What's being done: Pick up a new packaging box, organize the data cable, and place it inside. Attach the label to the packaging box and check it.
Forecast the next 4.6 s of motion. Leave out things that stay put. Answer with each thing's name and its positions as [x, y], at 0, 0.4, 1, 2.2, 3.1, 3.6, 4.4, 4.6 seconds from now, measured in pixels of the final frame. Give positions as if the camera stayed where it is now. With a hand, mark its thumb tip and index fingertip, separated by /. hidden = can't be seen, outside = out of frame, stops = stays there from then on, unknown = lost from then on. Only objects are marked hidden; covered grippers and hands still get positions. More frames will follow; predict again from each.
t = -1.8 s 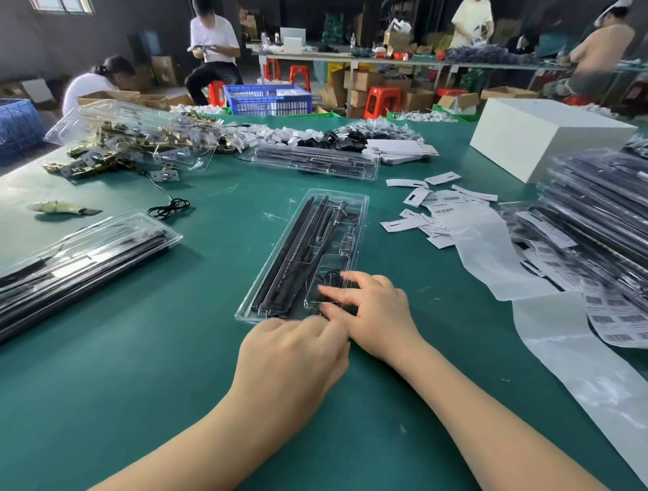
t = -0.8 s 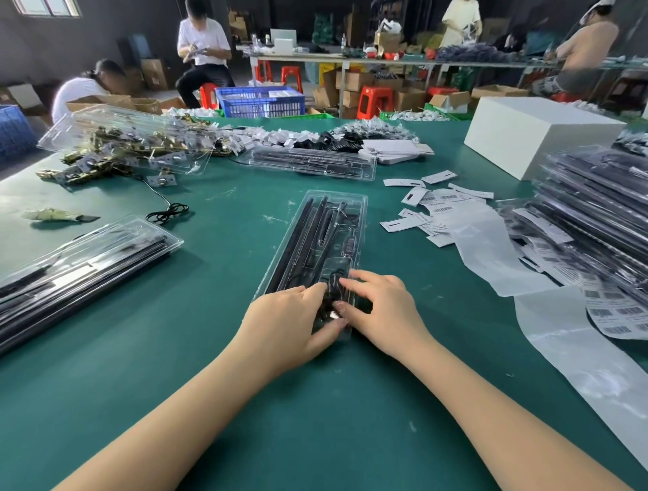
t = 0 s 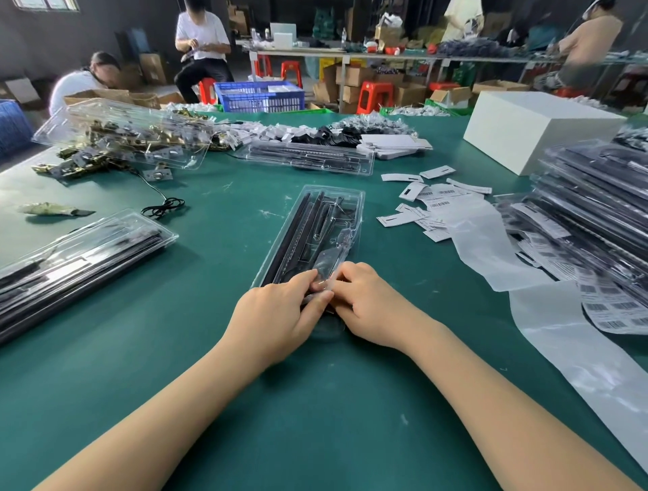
white product card: hidden hidden hidden hidden hidden hidden [396, 196] [387, 238]
left hand: [326, 295]/[317, 271] [332, 297]/[318, 276] [329, 300]/[317, 278] [321, 302]/[322, 277] [317, 311]/[329, 267] [333, 330]/[327, 288] [329, 337]/[314, 308] [334, 321]/[314, 304]
right hand: [329, 298]/[323, 294] [330, 297]/[326, 297] [336, 292]/[331, 286] [331, 289]/[329, 274] [338, 282]/[344, 279] [341, 282]/[340, 281] [389, 192]/[393, 193] [384, 228]/[392, 237]

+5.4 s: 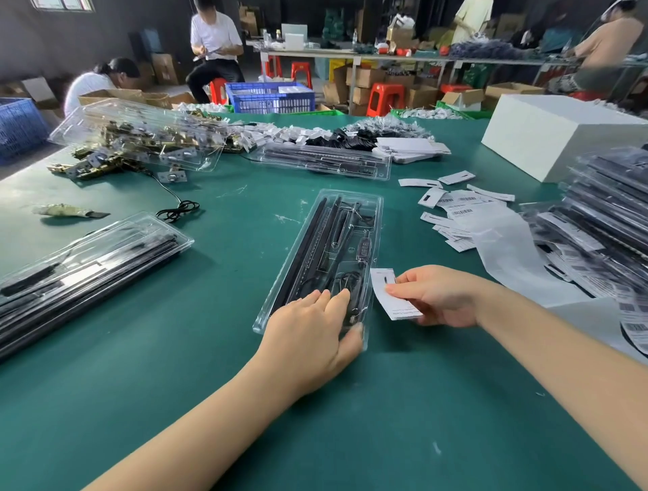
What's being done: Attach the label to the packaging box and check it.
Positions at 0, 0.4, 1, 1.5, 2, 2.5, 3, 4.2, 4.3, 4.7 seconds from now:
clear blister pack with black light bars: [324, 263] [324, 264] [324, 265] [323, 264] [324, 263] [319, 260] [323, 248] [295, 223] stops
white product card: [393, 295] [367, 296] [350, 289] [352, 292] [351, 291] [351, 278] [361, 272] [354, 247] stops
left hand: [356, 323]/[334, 316] [356, 321]/[337, 315] [361, 330]/[345, 303] [371, 351]/[344, 308] [362, 344]/[353, 283] [375, 333]/[337, 323] [313, 276]/[282, 271] [334, 267]/[317, 259] stops
right hand: [383, 293]/[389, 296] [365, 286]/[368, 286] [357, 289]/[350, 282] [362, 309]/[359, 286] [356, 298]/[362, 278] [349, 268]/[361, 286] [365, 264]/[360, 288] [374, 294]/[381, 288] [375, 295]/[382, 288] [374, 285]/[377, 283]

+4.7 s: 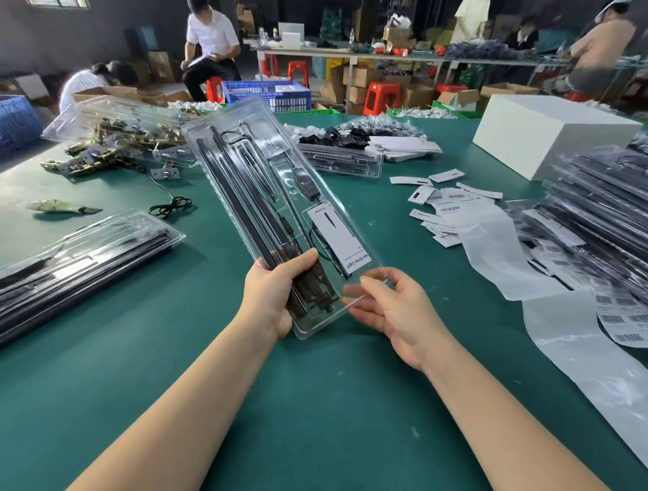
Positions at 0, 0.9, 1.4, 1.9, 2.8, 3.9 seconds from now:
clear blister pack with black light bars: [279, 214] [340, 179] [319, 276] [329, 276] stops
white product card: [339, 237] [384, 183] [392, 238] [399, 286] [399, 286] hidden
long white label backing strip: [559, 317] [559, 317] [559, 317] [544, 337] [542, 347] [495, 360]
left hand: [319, 256]/[305, 249] [259, 220]/[287, 230] [218, 250]/[206, 237] [264, 266]/[245, 243] [355, 204]/[358, 225] [429, 226]/[434, 236]
right hand: [359, 277]/[363, 275] [376, 154]/[371, 153] [408, 280]/[365, 279] [444, 233]/[455, 206] [496, 226]/[474, 211] [430, 237]/[437, 224]

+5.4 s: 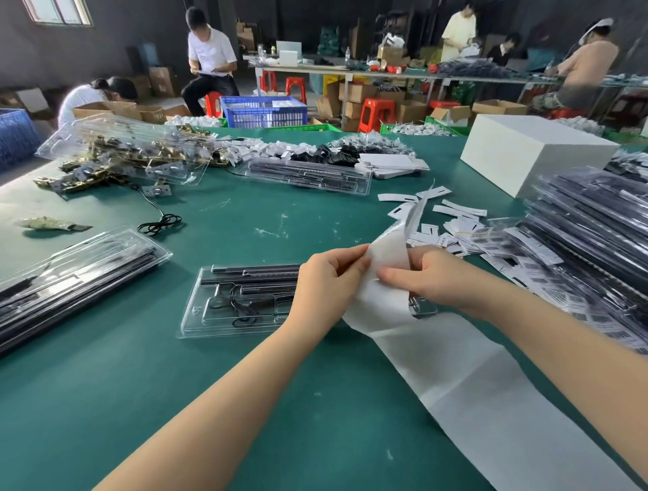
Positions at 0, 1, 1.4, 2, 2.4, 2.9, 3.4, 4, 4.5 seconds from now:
long white label backing strip: [446, 364] [450, 381] [454, 384] [459, 386] [465, 389] [466, 389] [463, 389] stops
left hand: [368, 257]/[375, 245] [398, 266]/[402, 267] [403, 275]/[407, 280] [411, 283]/[406, 264] [401, 287]/[406, 268] [420, 290]/[424, 279] [418, 288]/[426, 295] [397, 303]/[386, 259] [398, 287]/[396, 270]
right hand: [377, 272]/[373, 279] [403, 273]/[409, 273] [410, 286]/[406, 277] [408, 297]/[401, 285] [421, 307]/[408, 298] [418, 316]/[409, 295] [421, 320]/[419, 299] [427, 312]/[430, 280] [430, 281]/[467, 230]

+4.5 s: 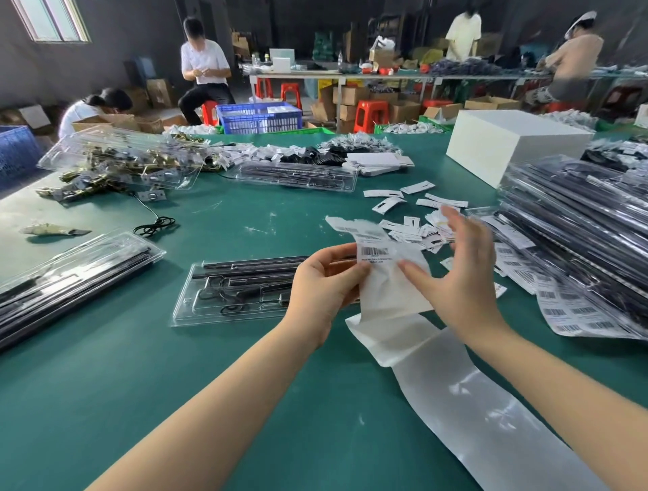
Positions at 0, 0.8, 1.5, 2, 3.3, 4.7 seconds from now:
long white label backing strip: [420, 354] [422, 352] [430, 342] [431, 326] [400, 308] [400, 308]
small barcode sticker: [376, 252] [392, 260] [400, 244] [373, 206] [244, 263] [239, 299]
left hand: [369, 267]/[367, 252] [390, 276]/[374, 243] [389, 282]/[380, 243] [365, 238]/[363, 228] [233, 264]/[231, 271] [219, 294]/[238, 292]
right hand: [399, 261]/[430, 213] [394, 259]/[392, 253] [410, 233]/[407, 240] [383, 199]/[376, 200] [259, 256]/[261, 261] [252, 293]/[233, 284]

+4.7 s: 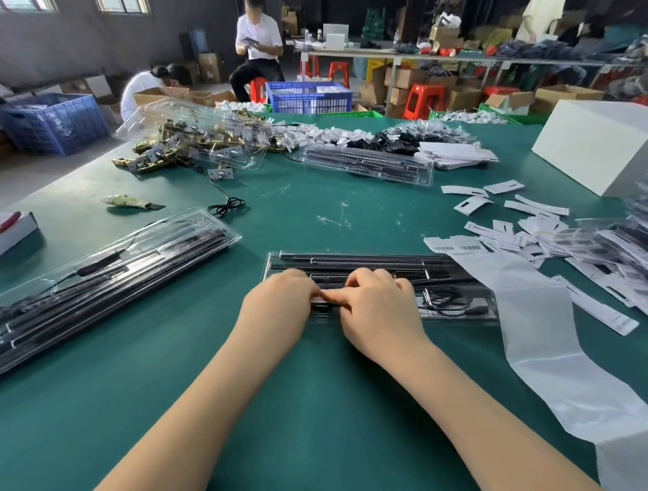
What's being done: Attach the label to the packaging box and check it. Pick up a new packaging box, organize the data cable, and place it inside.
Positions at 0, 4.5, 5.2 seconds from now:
clear blister pack with black light bars: [111, 284] [274, 303] [280, 298]
coiled black data cable: [227, 207] [286, 220] [343, 244]
left hand: [303, 293]/[320, 292] [229, 312]/[272, 319] [272, 249]/[300, 255]
right hand: [339, 296]/[317, 283] [618, 223]/[639, 207] [340, 301]/[347, 299]

